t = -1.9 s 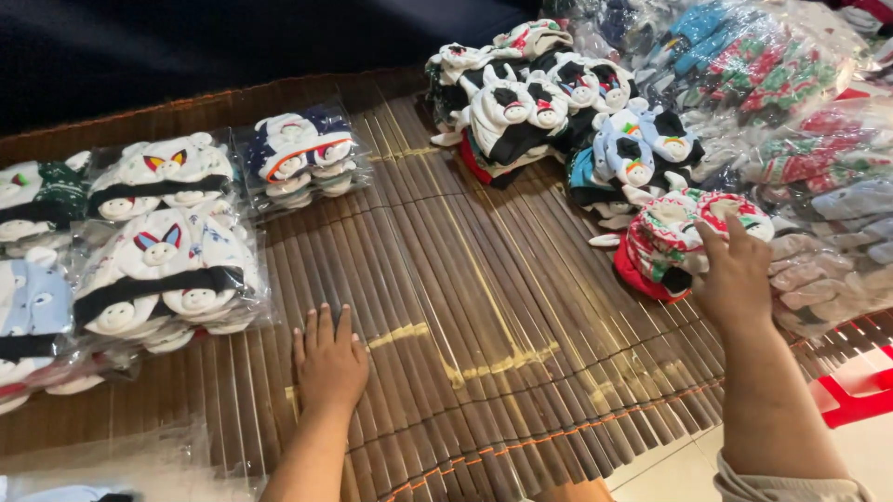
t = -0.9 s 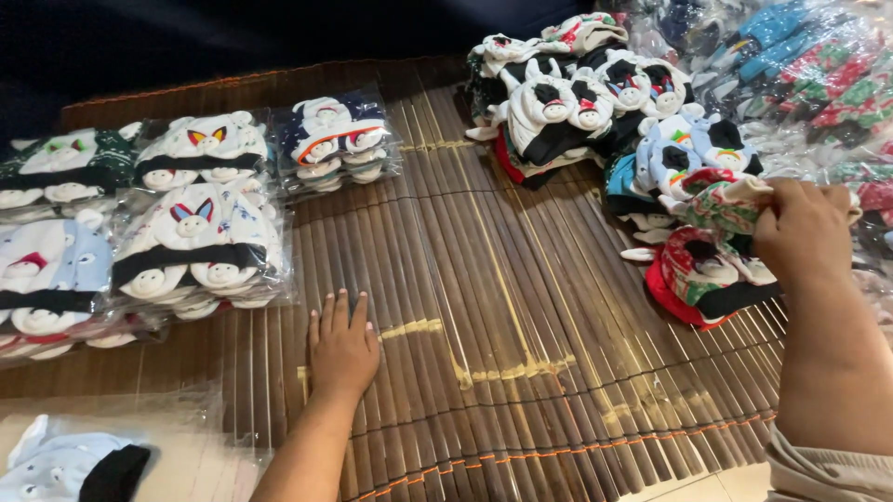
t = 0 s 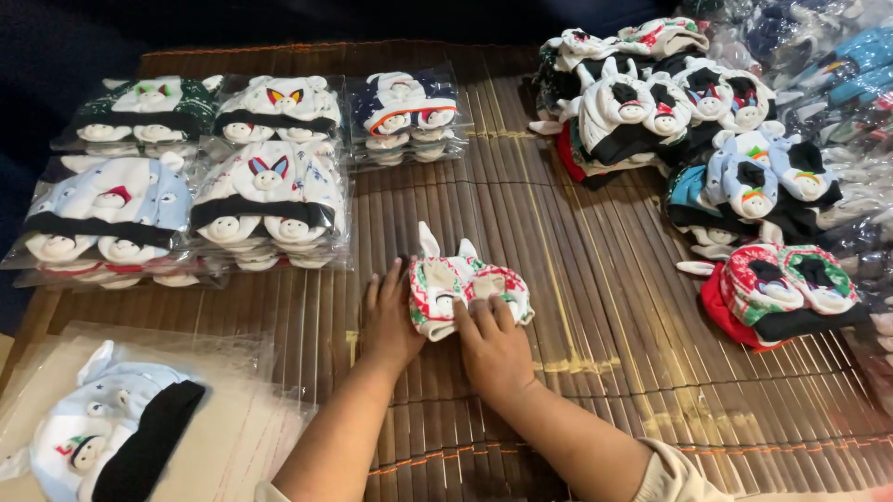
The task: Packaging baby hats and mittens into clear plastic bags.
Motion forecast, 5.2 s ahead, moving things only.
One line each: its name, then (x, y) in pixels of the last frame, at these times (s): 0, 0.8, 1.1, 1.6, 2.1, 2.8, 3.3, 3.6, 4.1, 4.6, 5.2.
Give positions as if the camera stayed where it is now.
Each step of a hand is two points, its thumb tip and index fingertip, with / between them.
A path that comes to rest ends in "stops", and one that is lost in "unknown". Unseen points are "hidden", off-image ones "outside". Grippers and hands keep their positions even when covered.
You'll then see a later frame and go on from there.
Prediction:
red and green patterned baby hat with white ears: (458, 296) (460, 310) (464, 331) (464, 331) (464, 331) (464, 331) (464, 331) (472, 331) (470, 328) stops
red and green patterned baby bootie: (500, 290) (491, 312) (502, 324) (537, 302) (534, 301) (535, 300) (542, 307) stops
red and green patterned baby bootie: (437, 290) (435, 311) (433, 320) (383, 321) (381, 317) (383, 316) (378, 325) stops
left hand: (431, 312)/(429, 274) (462, 357)/(452, 311) (423, 350)/(436, 312) (394, 365)/(401, 330) (396, 368)/(395, 324) (399, 369)/(397, 324) (428, 337)/(433, 305) (458, 289)/(445, 277) (462, 251)/(451, 247) (463, 246)/(454, 243) (449, 281)/(439, 274)
right hand: (460, 326)/(451, 297) (493, 368)/(479, 318) (512, 354)/(499, 320) (538, 342)/(524, 298) (520, 345)/(524, 298) (520, 347)/(526, 300) (507, 373)/(498, 356) (503, 368)/(497, 360) (506, 381)/(502, 363) (508, 374)/(501, 352) (519, 365)/(515, 344)

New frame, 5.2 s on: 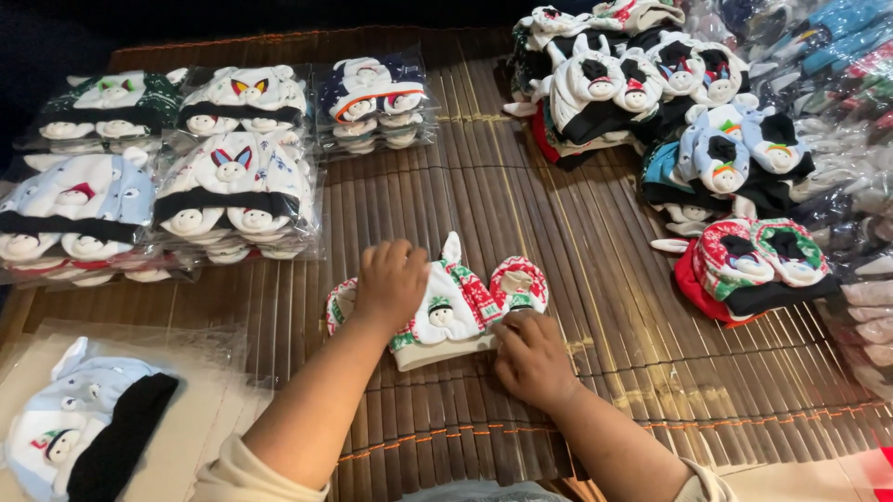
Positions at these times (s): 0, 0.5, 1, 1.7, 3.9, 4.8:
red and green patterned baby hat with white ears: (445, 311) (452, 304) (456, 303) (456, 289) (458, 294) (436, 297)
red and green patterned baby bootie: (519, 287) (525, 288) (569, 284) (467, 328) (486, 347) (486, 347)
red and green patterned baby bootie: (342, 304) (342, 304) (342, 304) (342, 304) (355, 315) (469, 264)
left hand: (429, 266)/(419, 259) (449, 356)/(460, 319) (448, 322)/(448, 313) (441, 305)/(443, 287) (470, 345)/(475, 310) (439, 340)/(442, 312)
right hand: (499, 349)/(494, 327) (525, 325)/(517, 298) (588, 298)/(588, 281) (473, 371)/(460, 338) (357, 368)/(350, 319) (495, 272)/(488, 259)

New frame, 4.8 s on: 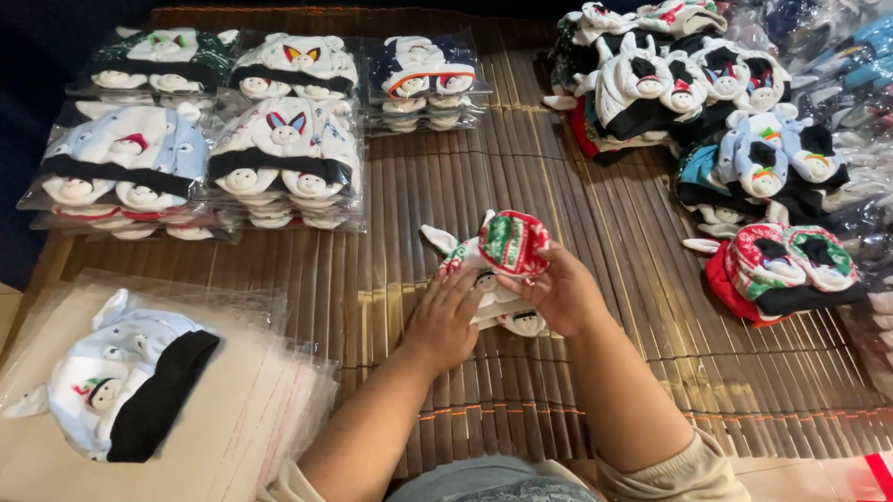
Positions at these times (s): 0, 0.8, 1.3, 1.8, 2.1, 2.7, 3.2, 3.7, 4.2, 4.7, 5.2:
red and green patterned baby hat with white ears: (474, 276) (501, 273) (500, 276) (501, 275) (498, 273) (499, 275) (495, 279) (497, 276) (508, 281) (509, 268) (504, 277)
red and green patterned baby bootie: (513, 244) (475, 304) (465, 317) (462, 321) (460, 323) (473, 332) stops
left hand: (475, 319)/(481, 291) (454, 306)/(456, 292) (453, 296)/(454, 284) (460, 305)/(469, 297) (450, 313)/(466, 289) (458, 316)/(471, 296) (468, 315)/(479, 314) (470, 325)/(481, 310) (492, 292)/(505, 263) (503, 303)/(505, 256) (499, 302)/(499, 260)
right hand: (538, 253)/(531, 241) (489, 332)/(469, 314) (481, 336)/(467, 316) (460, 343)/(469, 320) (475, 330)/(466, 311) (537, 323)/(535, 318) (546, 328)/(541, 315) (547, 333)/(541, 320) (493, 353)/(485, 328) (509, 319)/(505, 302) (511, 248)/(501, 228)

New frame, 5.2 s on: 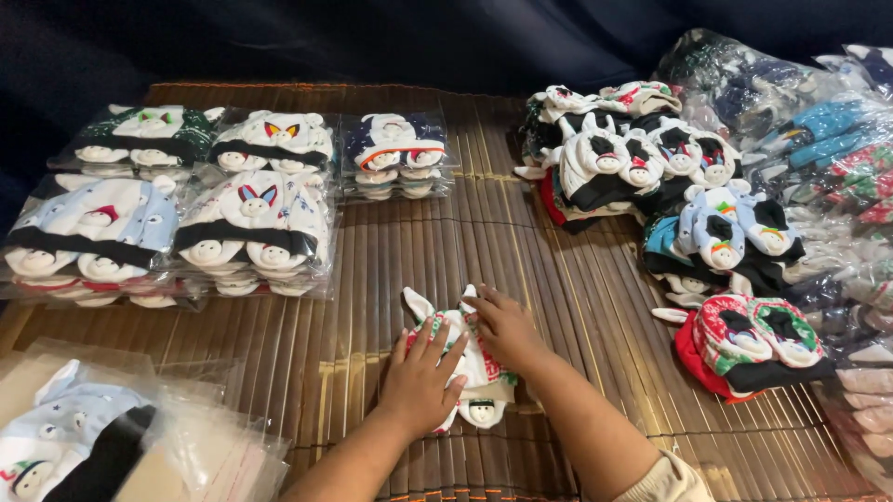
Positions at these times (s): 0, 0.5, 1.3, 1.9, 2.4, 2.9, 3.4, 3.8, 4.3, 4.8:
red and green patterned baby hat with white ears: (465, 356) (459, 354) (418, 388) (418, 388) (418, 388) (418, 388) (418, 388) (441, 371) (450, 365) (531, 357)
red and green patterned baby bootie: (481, 411) (481, 411) (481, 411) (481, 411) (481, 411) (481, 411) (480, 412) (479, 413) (470, 416) (570, 390)
red and green patterned baby bootie: (445, 418) (445, 418) (445, 418) (445, 418) (445, 418) (445, 418) (445, 418) (431, 413) (421, 416) (523, 405)
clear plastic bag: hidden hidden (170, 479) outside (166, 489) (166, 489) (301, 401) (311, 382) (317, 361) (379, 364)
left hand: (463, 378)/(463, 334) (468, 384)/(471, 342) outside/(132, 494) (151, 475)/(147, 479) (166, 481)/(167, 462) (133, 470)/(129, 435) (232, 443)/(201, 410) (376, 395)/(345, 370) (407, 385)/(389, 347) (426, 413)/(433, 364)
right hand: (477, 320)/(467, 299) (484, 301)/(475, 286) (354, 401)/(338, 374) (176, 481)/(117, 480) (171, 457)/(163, 420) (209, 428)/(200, 428) (385, 362)/(379, 350) (477, 344)/(500, 333) (468, 373)/(490, 373) (555, 352)/(572, 318)

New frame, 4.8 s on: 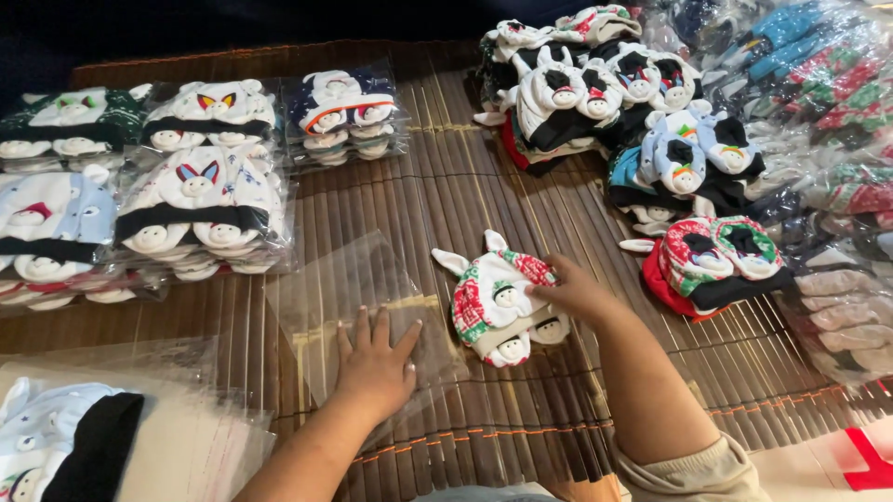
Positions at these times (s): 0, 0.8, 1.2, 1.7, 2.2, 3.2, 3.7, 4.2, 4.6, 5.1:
red and green patterned baby hat with white ears: (502, 297) (493, 288) (487, 281) (504, 296) (509, 298) (513, 302) (528, 305) (537, 305) (539, 305) (528, 314)
clear plastic bag: (360, 328) (373, 332) (373, 332) (373, 332) (373, 332) (365, 336) (379, 296) (370, 276) stops
left hand: (412, 368)/(414, 321) (482, 333)/(494, 321) (485, 327)/(485, 315) (445, 292)/(459, 270) (468, 263)/(468, 251) (418, 423)/(401, 372) (418, 346)/(424, 329) (408, 327)/(408, 314) (408, 331)/(419, 305) (398, 331)/(419, 299)
right hand: (531, 293)/(546, 260) (513, 298)/(526, 264) (495, 333)/(491, 292) (510, 334)/(495, 319) (519, 335)/(498, 324) (549, 336)/(532, 305) (570, 340)/(557, 306) (581, 342)/(570, 305) (578, 343)/(567, 309) (572, 358)/(555, 323)

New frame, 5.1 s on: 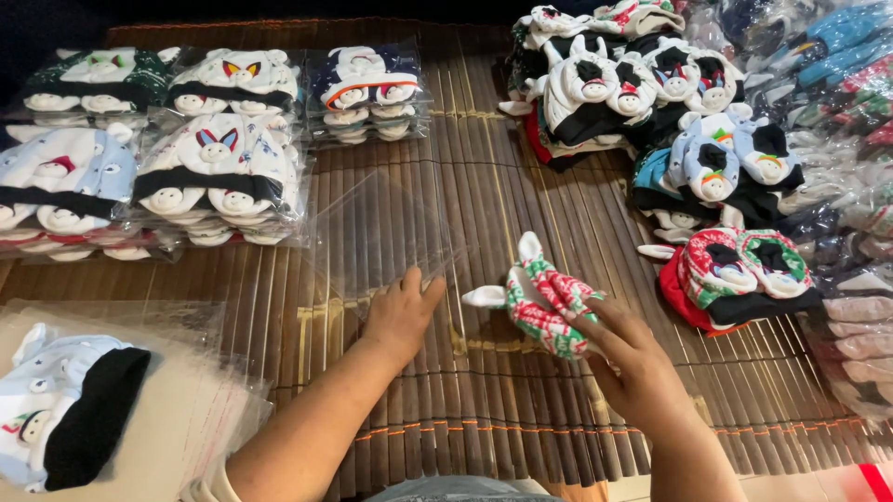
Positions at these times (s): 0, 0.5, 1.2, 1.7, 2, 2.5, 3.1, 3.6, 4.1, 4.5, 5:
red and green patterned baby hat with white ears: (550, 305) (509, 331) (510, 306) (485, 321) (488, 309) (493, 309) (472, 284) (473, 291) (464, 280) (450, 268) (445, 250)
clear plastic bag: (386, 248) (398, 255) (393, 248) (408, 263) (423, 264) (429, 273) (456, 272) (455, 275) (454, 270) (443, 262) (443, 260)
left hand: (409, 313)/(433, 282) (425, 315)/(443, 287) (425, 314)/(436, 286) (457, 320)/(464, 284) (472, 333)/(479, 295) (471, 345)/(474, 294) (491, 349)/(504, 304) (489, 366)/(510, 326) (483, 361)/(507, 322) (482, 362)/(508, 332) (476, 360)/(501, 329)
right hand: (586, 356)/(572, 319) (554, 362)/(527, 329) (537, 338)/(539, 302) (505, 358)/(500, 320) (507, 353)/(521, 313) (503, 352)/(531, 312) (479, 346)/(512, 293) (483, 381)/(487, 346) (473, 365)/(472, 318) (454, 341)/(447, 293) (432, 326)/(419, 288)

